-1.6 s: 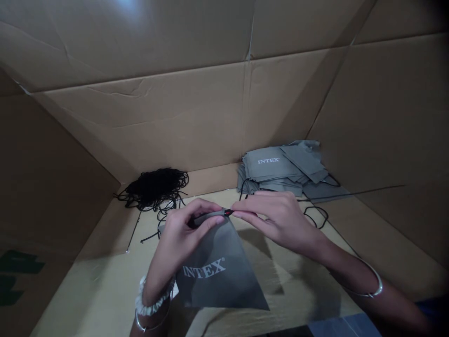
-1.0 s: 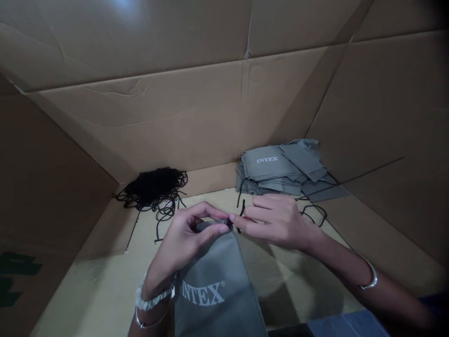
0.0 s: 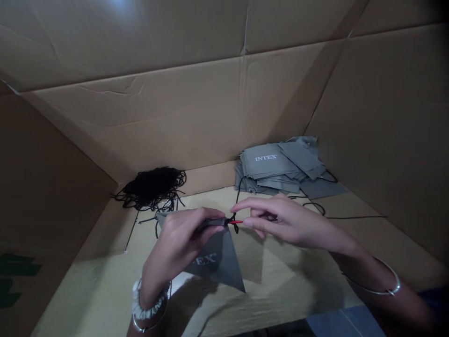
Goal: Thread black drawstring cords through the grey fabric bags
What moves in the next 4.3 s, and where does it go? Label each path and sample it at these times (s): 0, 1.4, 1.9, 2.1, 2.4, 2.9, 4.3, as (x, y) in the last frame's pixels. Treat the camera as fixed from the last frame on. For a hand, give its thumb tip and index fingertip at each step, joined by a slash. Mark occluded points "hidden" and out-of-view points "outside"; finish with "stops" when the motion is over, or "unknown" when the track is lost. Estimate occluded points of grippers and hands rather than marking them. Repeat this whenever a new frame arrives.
grey INTEX fabric bag: (213, 255) (194, 235) (192, 230) (193, 228) (185, 223) (183, 230) (207, 219)
black drawstring cord: (232, 222) (225, 209) (224, 216) (224, 194) (218, 189) (218, 203) (232, 181)
thin threading rod with red tip: (309, 219) (266, 204) (246, 211) (245, 205) (242, 193) (258, 196) (251, 187)
left hand: (222, 229)/(223, 219) (202, 217)/(205, 211) (193, 219)/(200, 214) (190, 216)/(196, 210) (181, 209)/(185, 203) (188, 213)/(190, 210) (192, 202)/(194, 191)
right hand: (243, 222)/(227, 210) (234, 209)/(235, 214) (234, 193)/(243, 232) (242, 180)/(236, 193) (245, 191)/(236, 185) (238, 198)/(241, 198) (262, 189)/(258, 191)

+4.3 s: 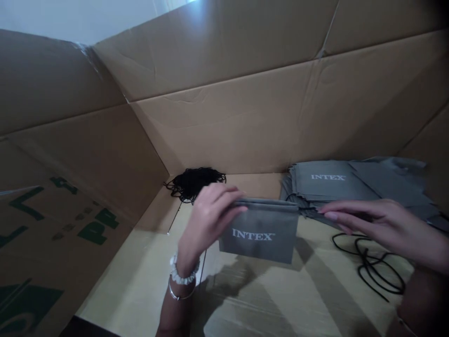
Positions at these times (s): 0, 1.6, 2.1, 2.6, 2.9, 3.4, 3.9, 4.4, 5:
grey INTEX fabric bag: (257, 231) (259, 226) (264, 226) (266, 219) (266, 225) (268, 225) (266, 216) stops
black drawstring cord: (293, 198) (312, 211) (210, 203) (220, 205) (219, 200) (220, 188) (218, 188) (217, 187) (217, 183)
thin threading rod with red tip: (310, 209) hidden (330, 206) (337, 210) (336, 207) (338, 204) (338, 203) (339, 203) (342, 202)
left hand: (243, 209)/(245, 199) (243, 206)/(247, 211) (224, 201)/(220, 190) (220, 195)/(223, 194) (220, 195)/(222, 195) (216, 193)/(217, 192) (207, 191)/(210, 181) (214, 190)/(213, 193) (198, 183)/(209, 194)

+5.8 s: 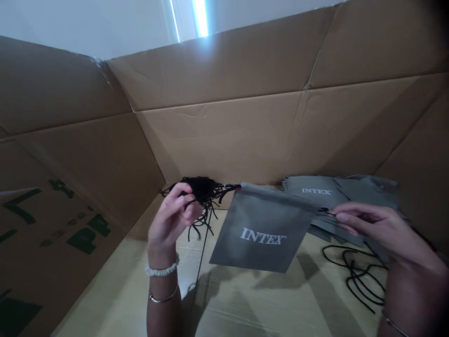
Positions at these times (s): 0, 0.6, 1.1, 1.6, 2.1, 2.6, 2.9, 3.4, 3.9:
grey INTEX fabric bag: (265, 229) (268, 231) (264, 234) (265, 236) (264, 243) (262, 243) (262, 244) (262, 246) (264, 250)
black drawstring cord: (223, 190) (225, 191) (221, 205) (218, 213) (217, 213) (217, 217) (220, 219) (220, 216) (222, 210)
left hand: (186, 198)/(188, 194) (124, 193)/(154, 198) (195, 215)/(204, 225) (191, 233)/(193, 249) (180, 207)/(188, 212) (199, 204)/(206, 210) (205, 203)/(210, 211) (208, 207)/(214, 215) (214, 208)/(218, 208)

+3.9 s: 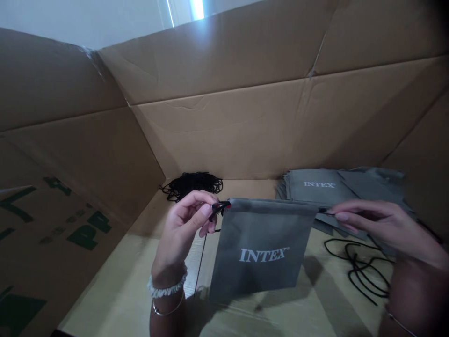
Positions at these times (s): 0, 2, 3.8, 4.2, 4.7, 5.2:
grey INTEX fabric bag: (265, 248) (282, 269) (284, 278) (270, 268) (262, 259) (259, 255)
black drawstring cord: (219, 208) (227, 230) (226, 243) (219, 231) (217, 225) (214, 224)
thin threading rod with red tip: (327, 213) hidden (342, 230) (337, 226) (336, 225) (334, 223)
left hand: (210, 206)/(215, 206) (226, 228)/(237, 225) (236, 222)/(234, 229) (230, 216)/(228, 224) (227, 217)/(224, 223) (222, 208)/(222, 219)

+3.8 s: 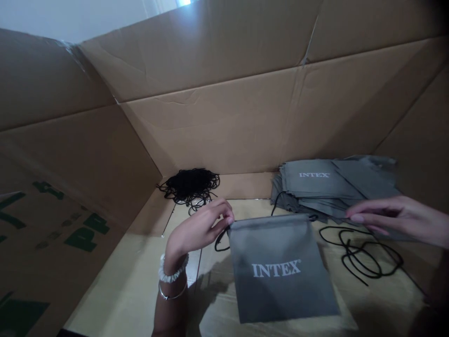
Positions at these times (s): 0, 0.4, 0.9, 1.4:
grey INTEX fabric bag: (279, 267) (266, 259) (258, 251) (255, 247)
black drawstring cord: (222, 238) (214, 226) (213, 220) (209, 219)
thin threading rod with red tip: (335, 218) (329, 214) (328, 213) (327, 211)
left hand: (231, 216)/(230, 224) (224, 211)/(223, 218) (222, 212)/(219, 218) (216, 203)/(217, 215)
right hand: (356, 219)/(348, 219) (354, 215)/(347, 220) (359, 213)/(350, 217) (362, 212)/(352, 215)

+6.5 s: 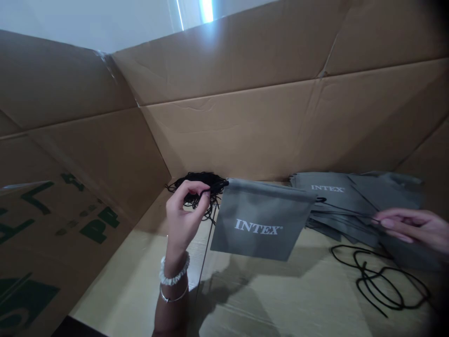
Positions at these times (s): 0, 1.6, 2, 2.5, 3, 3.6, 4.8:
grey INTEX fabric bag: (261, 221) (257, 224) (257, 221) (258, 223) (257, 220) (253, 222) (240, 219)
black drawstring cord: (218, 190) (219, 209) (219, 208) (219, 208) (219, 208) (215, 208) (207, 207)
thin threading rod with red tip: (347, 210) (338, 213) (339, 214) (340, 213) (339, 212) (338, 212) (339, 216)
left hand: (207, 192)/(209, 190) (220, 200)/(223, 199) (223, 199)/(225, 198) (222, 197)/(221, 198) (226, 190)/(223, 195) (223, 192)/(220, 195) (212, 189)/(209, 192)

